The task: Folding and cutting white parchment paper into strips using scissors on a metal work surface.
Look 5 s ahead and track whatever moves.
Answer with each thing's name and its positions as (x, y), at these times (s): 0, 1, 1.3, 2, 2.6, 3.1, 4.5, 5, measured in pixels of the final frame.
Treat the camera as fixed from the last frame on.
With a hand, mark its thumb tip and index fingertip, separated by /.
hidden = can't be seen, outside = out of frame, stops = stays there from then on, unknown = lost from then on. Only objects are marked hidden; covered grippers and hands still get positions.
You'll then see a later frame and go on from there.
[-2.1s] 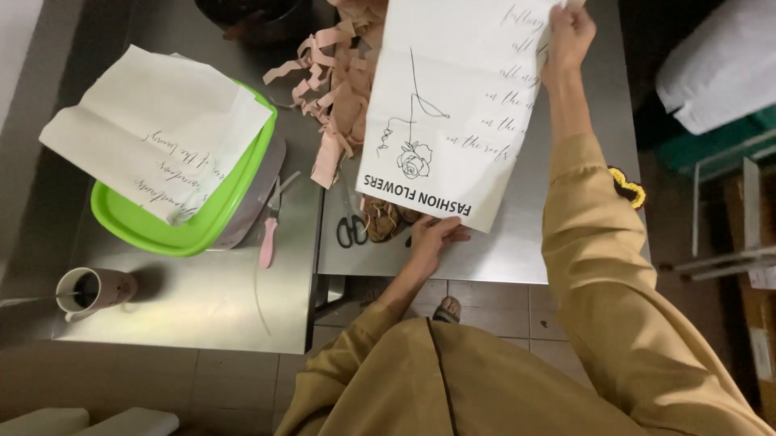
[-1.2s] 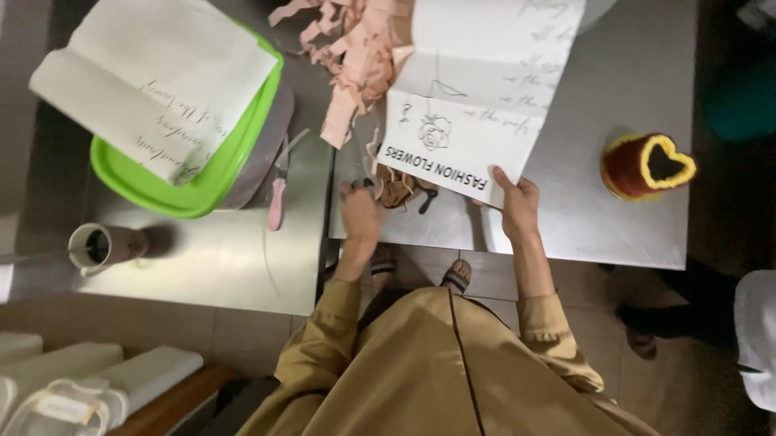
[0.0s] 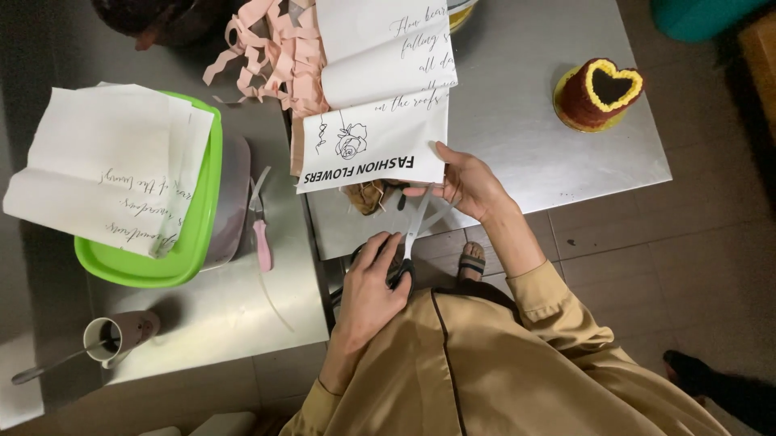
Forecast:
white paper sheet printed 'Fashion Flowers': (380, 82) (392, 73) (392, 73) (412, 78) (413, 77) (402, 60) (357, 82) (363, 67)
black-handled scissors: (406, 248) (403, 196) (432, 221) (500, 224) (502, 210) (457, 230) (360, 310) (361, 283)
left hand: (405, 271)/(401, 235) (397, 225)/(387, 199) (421, 245)/(410, 221) (461, 251)/(456, 224) (459, 237)/(452, 211) (432, 237)/(421, 205) (404, 302)/(400, 263) (401, 280)/(405, 247)
right hand: (435, 141)/(411, 156) (426, 201)/(428, 199) (418, 187)/(429, 183) (440, 149)/(442, 158) (434, 157)/(437, 169) (417, 165)/(418, 169) (393, 231)/(388, 222) (395, 235)/(395, 218)

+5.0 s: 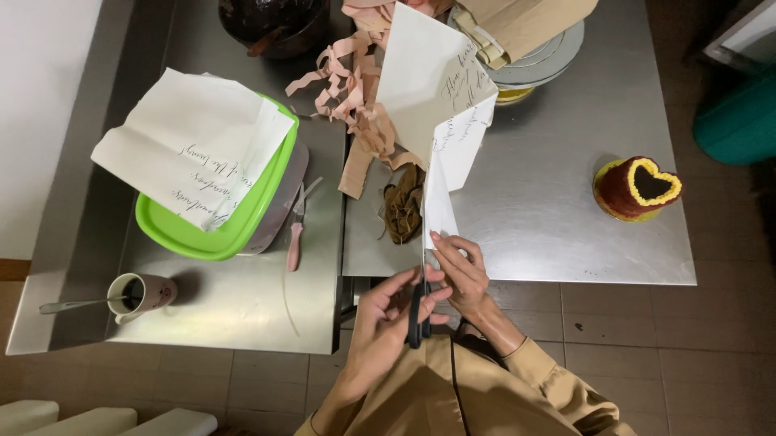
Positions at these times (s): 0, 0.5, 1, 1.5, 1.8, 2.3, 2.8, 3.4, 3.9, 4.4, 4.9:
white paper sheet printed 'Fashion Flowers': (439, 111) (456, 113) (467, 116) (467, 124) (463, 127) (460, 130) (460, 132) (454, 198) (437, 215) (455, 220) (493, 225)
black-handled scissors: (422, 279) (427, 259) (428, 258) (429, 249) (429, 244) (425, 235) (417, 266) (349, 290) (353, 278) (389, 267) (427, 258)
left hand: (434, 299)/(443, 270) (439, 278)/(443, 253) (437, 276)/(436, 257) (435, 273)/(431, 252) (437, 267)/(434, 243) (432, 260)/(422, 229) (424, 292)/(417, 258) (346, 316)/(353, 275) (341, 308)/(356, 267) (374, 291)/(397, 256) (406, 275)/(434, 261)
right hand: (427, 262)/(432, 246) (438, 263)/(435, 246) (450, 252)/(438, 242) (445, 257)/(436, 246) (443, 264)/(432, 257) (436, 265)/(424, 258) (428, 288)/(418, 283) (461, 203)/(456, 207) (437, 227)/(418, 218) (466, 239)/(457, 233) (502, 248)/(498, 239)

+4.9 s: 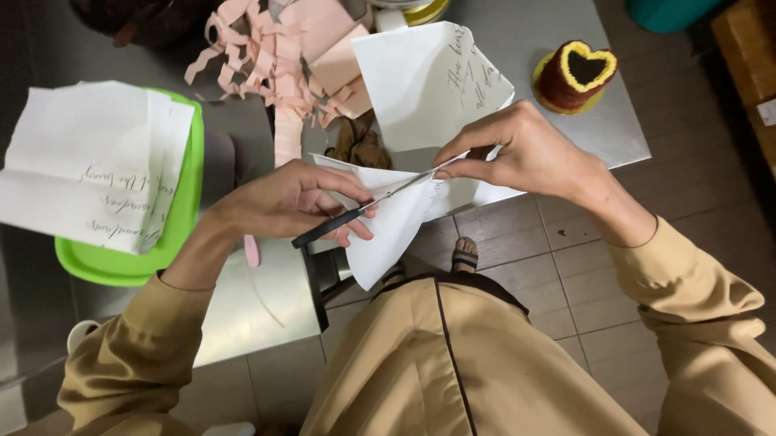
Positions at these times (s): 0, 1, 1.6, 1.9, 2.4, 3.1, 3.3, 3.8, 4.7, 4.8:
white paper sheet printed 'Fashion Flowers': (422, 151) (432, 150) (424, 156) (428, 168) (416, 177) (367, 184) (369, 181) (392, 175) (332, 176) (334, 175)
black-handled scissors: (364, 207) (377, 204) (363, 196) (358, 190) (363, 181) (343, 155) (338, 149) (302, 146) (333, 27) (338, 25)
left hand: (345, 232)/(373, 208) (354, 236)/(384, 214) (336, 222)/(361, 213) (337, 221)/(365, 211) (334, 204)/(361, 196) (338, 177)/(344, 183) (331, 169)/(338, 177) (268, 155)/(291, 170) (355, 94)/(326, 35) (344, 96)/(330, 37)
right hand: (436, 173)/(428, 164) (451, 181)/(444, 169) (433, 177)/(435, 173) (422, 174)/(419, 168) (425, 163)/(422, 161) (410, 173)/(405, 153) (410, 169)/(407, 147) (429, 166)/(414, 137) (366, 79)/(364, 69) (361, 73)/(366, 70)

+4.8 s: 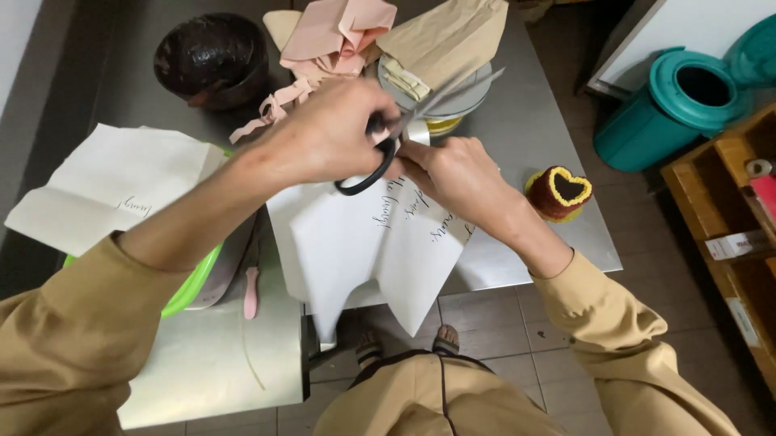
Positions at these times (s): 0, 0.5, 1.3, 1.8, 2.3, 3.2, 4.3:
white paper sheet printed 'Fashion Flowers': (370, 236) (342, 159) (379, 89) (393, 150) (398, 165) (415, 182) (415, 169)
black-handled scissors: (403, 127) (300, 46) (406, 177) (426, 192) (317, 190) (335, 212) (328, 233)
left hand: (396, 176)/(394, 134) (273, 73)/(309, 51) (396, 206)/(397, 180) (426, 208)/(422, 191) (333, 194)/(328, 188) (346, 205)/(334, 207) (412, 171)/(405, 171)
right hand: (406, 162)/(409, 160) (456, 179)/(466, 179) (502, 10)/outside (467, 199)/(460, 190) (439, 238)/(446, 227) (364, 224)/(366, 228) (397, 197)/(418, 177)

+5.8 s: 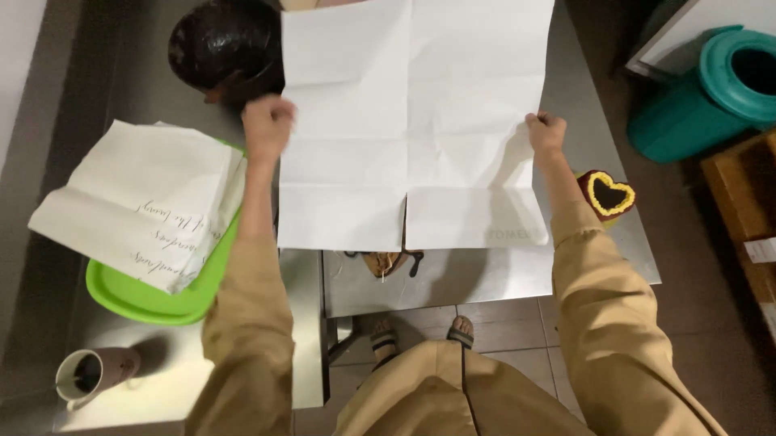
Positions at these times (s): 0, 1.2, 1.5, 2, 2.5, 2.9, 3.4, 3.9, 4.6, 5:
white paper sheet printed 'Fashion Flowers': (410, 121) (411, 148) (409, 150) (407, 159) (406, 169) (405, 175) (415, 175) (424, 178) (439, 182) (436, 187)
black-handled scissors: (350, 252) (352, 264) (353, 267) (393, 282) (409, 255) (406, 256) (412, 249) (418, 245) (427, 248) (428, 243)
left hand: (284, 120)/(294, 116) (369, 245)/(362, 235) (356, 276)/(347, 241) (408, 277)/(402, 281) (421, 263)/(414, 266) (416, 266)/(408, 261) (422, 259)/(414, 251) (428, 255)/(420, 252) (432, 262)/(428, 249) (432, 259)/(426, 252)
right hand: (529, 115)/(530, 117) (450, 238)/(448, 243) (438, 231)/(434, 236) (446, 242)/(434, 244) (447, 263)/(439, 265) (441, 267)/(435, 269) (447, 268)/(443, 269) (454, 270)/(450, 273) (456, 291)/(466, 283) (453, 306)/(459, 302)

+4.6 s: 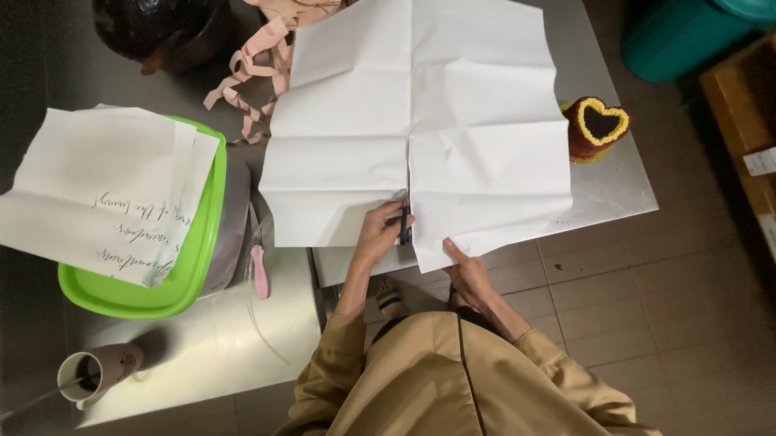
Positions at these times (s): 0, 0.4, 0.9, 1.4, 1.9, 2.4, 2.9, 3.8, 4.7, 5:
white paper sheet printed 'Fashion Flowers': (412, 128) (411, 135) (409, 135) (405, 132) (405, 132) (399, 130) (400, 130) (398, 140) (398, 138) (399, 133)
black-handled scissors: (405, 200) (404, 195) (399, 190) (393, 188) (391, 182) (385, 178) (383, 172) (385, 148) (388, 114) (388, 101)
left hand: (414, 215)/(408, 202) (412, 211)/(408, 205) (407, 208)/(403, 197) (401, 204)/(398, 192) (395, 197)/(395, 182) (392, 192)/(391, 179) (392, 190)/(389, 175) (391, 162)/(385, 147) (395, 129)/(385, 116) (394, 116)/(385, 102)
right hand: (442, 240)/(454, 231) (442, 256)/(450, 250) (437, 249)/(438, 246) (451, 238)/(440, 243) (440, 162)/(455, 144) (505, 121)/(520, 137) (517, 115)/(522, 120) (506, 123)/(513, 128) (495, 131)/(505, 134) (494, 129)/(503, 132)

